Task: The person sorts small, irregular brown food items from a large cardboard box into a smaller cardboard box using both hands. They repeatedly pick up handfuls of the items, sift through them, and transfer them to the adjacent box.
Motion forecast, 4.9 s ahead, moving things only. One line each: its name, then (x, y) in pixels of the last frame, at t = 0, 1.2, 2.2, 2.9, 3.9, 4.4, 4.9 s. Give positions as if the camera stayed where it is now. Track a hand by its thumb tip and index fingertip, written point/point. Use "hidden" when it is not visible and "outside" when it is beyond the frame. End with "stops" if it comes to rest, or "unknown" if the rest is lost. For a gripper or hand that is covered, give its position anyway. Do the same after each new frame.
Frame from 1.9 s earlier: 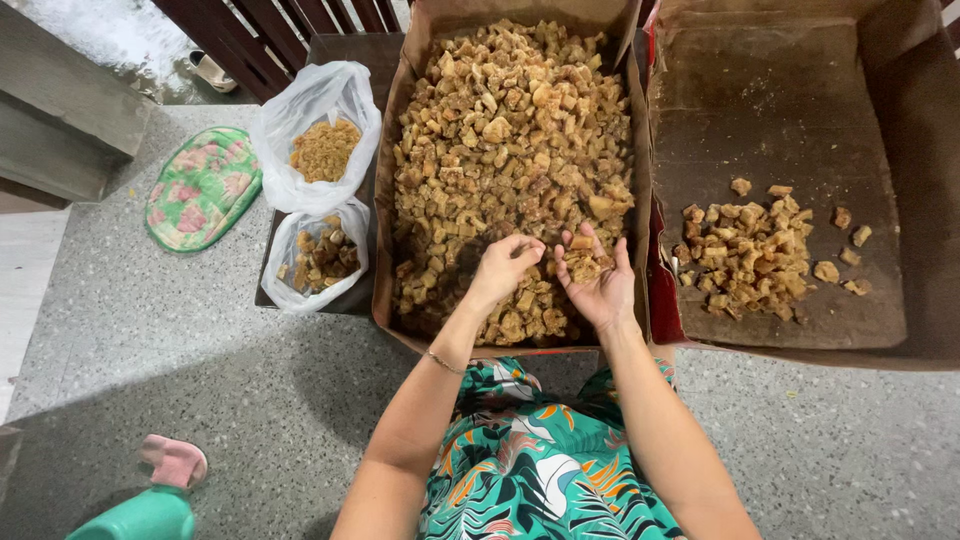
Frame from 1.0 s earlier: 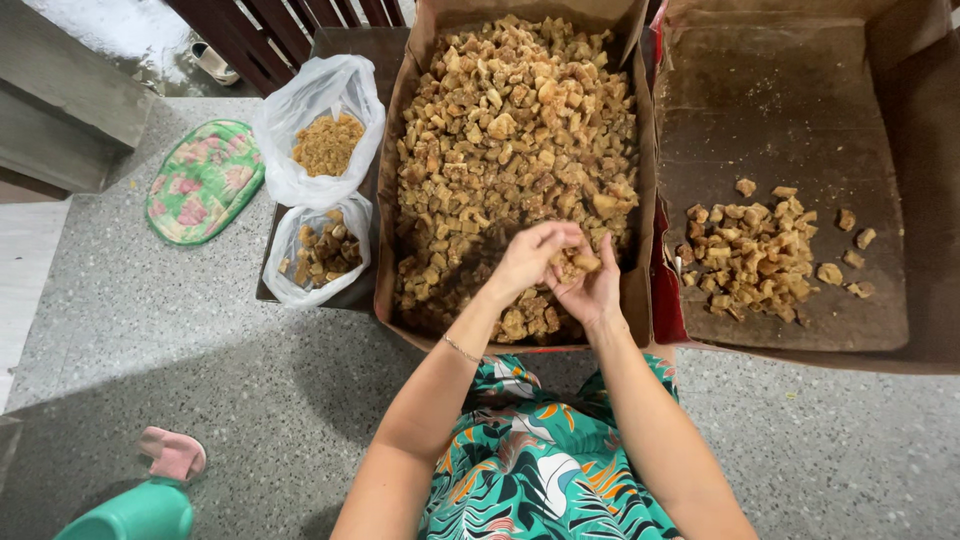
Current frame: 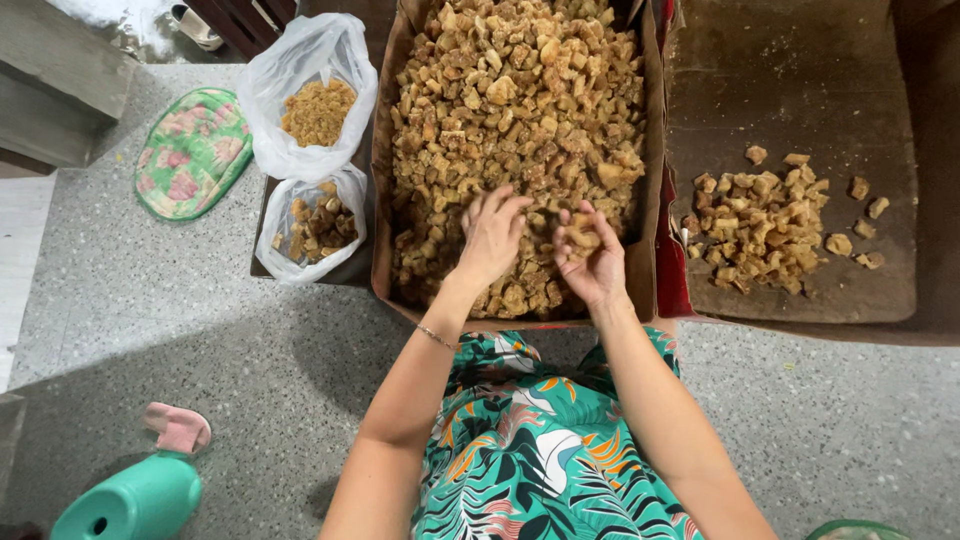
left hand: (518, 221)/(526, 203) (544, 302)/(551, 258) (573, 221)/(581, 207) (562, 210)/(585, 211) (536, 232)/(543, 232) (535, 236)/(543, 231) (522, 222)/(539, 217)
right hand: (603, 210)/(583, 202) (605, 214)/(598, 207) (601, 208)/(564, 209) (611, 212)/(567, 212) (576, 222)/(564, 225) (566, 231)/(551, 233) (580, 227)/(564, 222)

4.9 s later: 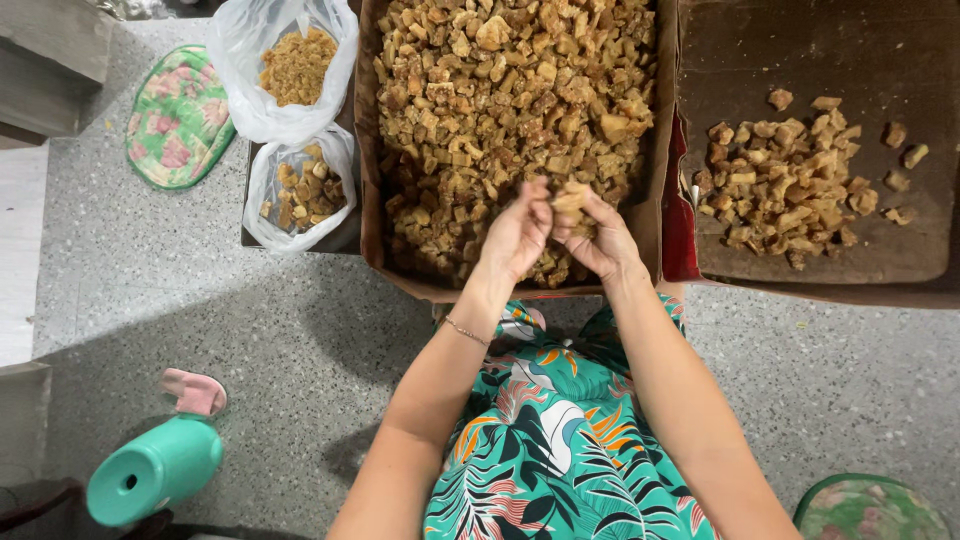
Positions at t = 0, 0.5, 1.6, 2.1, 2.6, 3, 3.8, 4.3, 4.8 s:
handful of brown food chunks: (571, 207) (561, 216) (559, 229) (578, 218) (588, 216) (796, 183) hidden hidden hidden
handful of brown food chunks: hidden hidden hidden hidden hidden hidden hidden (546, 201) (569, 210)
left hand: (524, 187)/(543, 180) (567, 219)/(550, 198) (544, 200)/(544, 204) (572, 193)/(577, 177) (529, 174)/(532, 158) (522, 187)/(525, 160) (520, 206)/(523, 192) (524, 191)/(537, 178) (534, 177)/(544, 157)
right hand: (588, 190)/(570, 185) (575, 193)/(563, 198) (558, 200)/(549, 202) (620, 178)/(585, 179) (624, 177)/(590, 177) (863, 134)/(818, 145) (614, 155)/(616, 112) (592, 176)/(573, 173) (587, 196)/(563, 171)

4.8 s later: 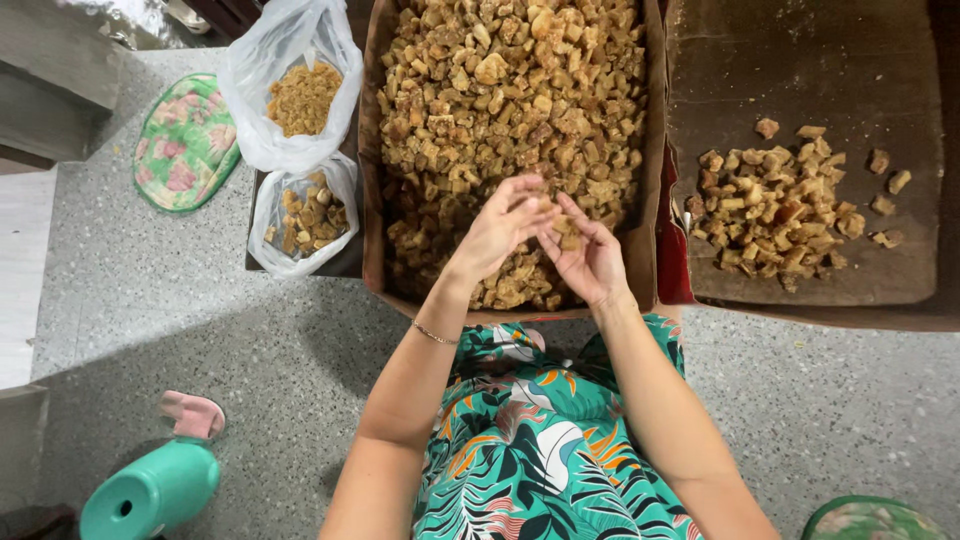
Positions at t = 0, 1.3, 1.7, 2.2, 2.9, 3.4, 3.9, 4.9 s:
handful of brown food chunks: (566, 231) (555, 222) (555, 220) (607, 230) (564, 229) (560, 231) (561, 230) (568, 241)
left hand: (532, 199)/(541, 181) (543, 222)/(543, 207) (540, 234)/(540, 201) (517, 245)/(492, 208) (539, 232)/(551, 211) (545, 228)/(536, 208) (528, 219)/(540, 210) (559, 223)/(567, 201)
right hand: (583, 218)/(559, 194) (570, 221)/(560, 209) (573, 222)/(573, 202) (632, 209)/(618, 202) (609, 198)/(562, 192) (587, 205)/(557, 203) (576, 209)/(556, 205) (610, 202)/(558, 204)

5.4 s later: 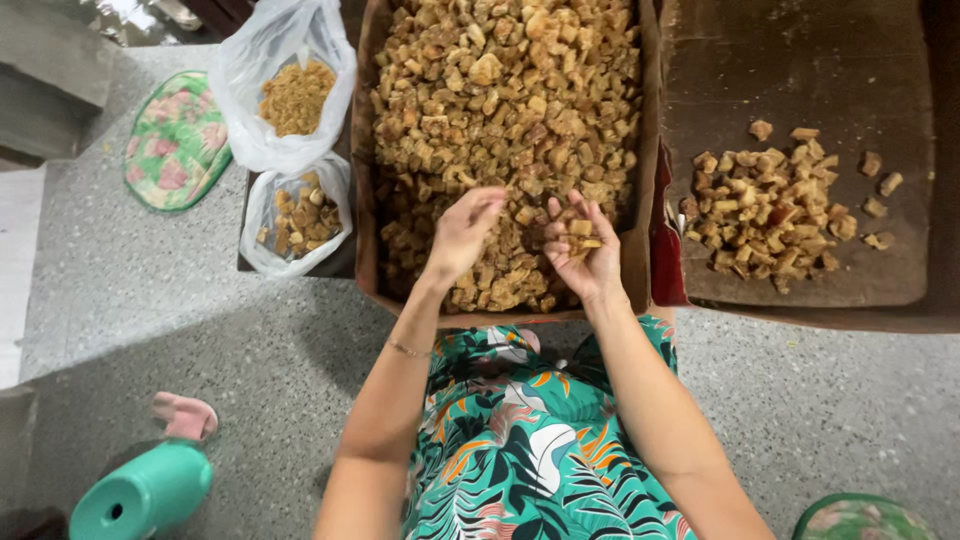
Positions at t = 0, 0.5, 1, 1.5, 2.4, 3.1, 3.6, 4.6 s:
handful of brown food chunks: (578, 235) (834, 179) hidden hidden hidden hidden hidden hidden
handful of brown food chunks: hidden hidden (539, 220) (543, 217) (554, 225) (551, 244) (560, 233) (565, 240)
left hand: (496, 206)/(502, 192) (489, 217)/(492, 201) (535, 224)/(528, 201) (521, 217)/(521, 192) (542, 213)/(533, 207) (546, 219)/(539, 209) (523, 207)/(544, 210) (551, 239)/(560, 218)
right hand: (598, 200)/(578, 195) (913, 153)/(879, 154) (571, 205)/(578, 190) (565, 220)/(552, 202) (552, 229)/(561, 213) (557, 218)/(544, 213) (577, 215)/(553, 215) (581, 211)/(552, 212)

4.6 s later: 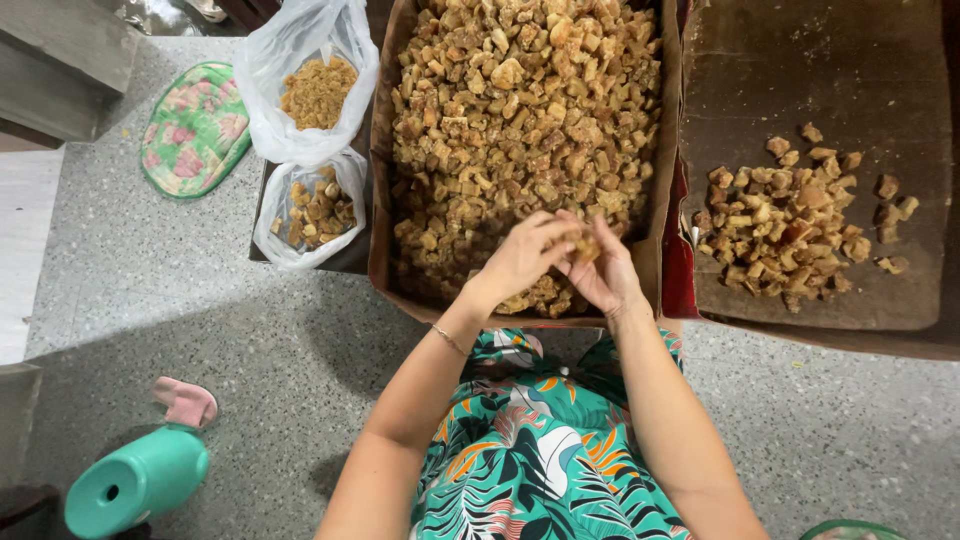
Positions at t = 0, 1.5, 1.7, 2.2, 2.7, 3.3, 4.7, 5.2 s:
handful of brown food chunks: (583, 245) (583, 231) (581, 232) (572, 229) (569, 245) (582, 234) (865, 194) hidden
left hand: (571, 243)/(582, 223) (555, 236)/(544, 232) (575, 249)/(575, 220) (553, 231)/(561, 214) (562, 228)/(559, 211) (560, 216)/(567, 207) (551, 287)/(533, 238) (570, 291)/(572, 243)
right hand: (602, 217)/(572, 216) (625, 208)/(592, 203) (613, 213)/(591, 210) (602, 214)/(582, 222) (578, 224)/(563, 221) (640, 210)/(587, 204) outside/(889, 180) (653, 202)/(636, 199)

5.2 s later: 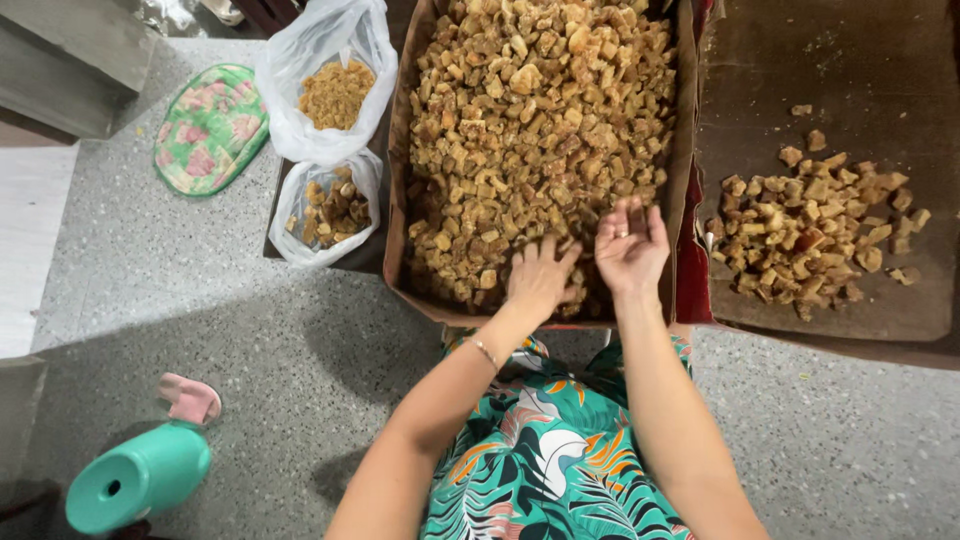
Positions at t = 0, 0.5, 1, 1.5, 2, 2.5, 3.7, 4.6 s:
left hand: (574, 294)/(576, 246) (588, 216)/(603, 197) (584, 206)/(602, 152) (549, 198)/(559, 177) (600, 204)/(608, 200) (548, 202)/(550, 193) (591, 204)/(589, 187) (567, 209)/(576, 171)
right hand: (657, 206)/(640, 203) (646, 202)/(604, 192) (649, 202)/(591, 188) (605, 211)/(587, 198) (632, 205)/(584, 202) (643, 203)/(619, 193) (635, 204)/(603, 192) (639, 206)/(602, 188)

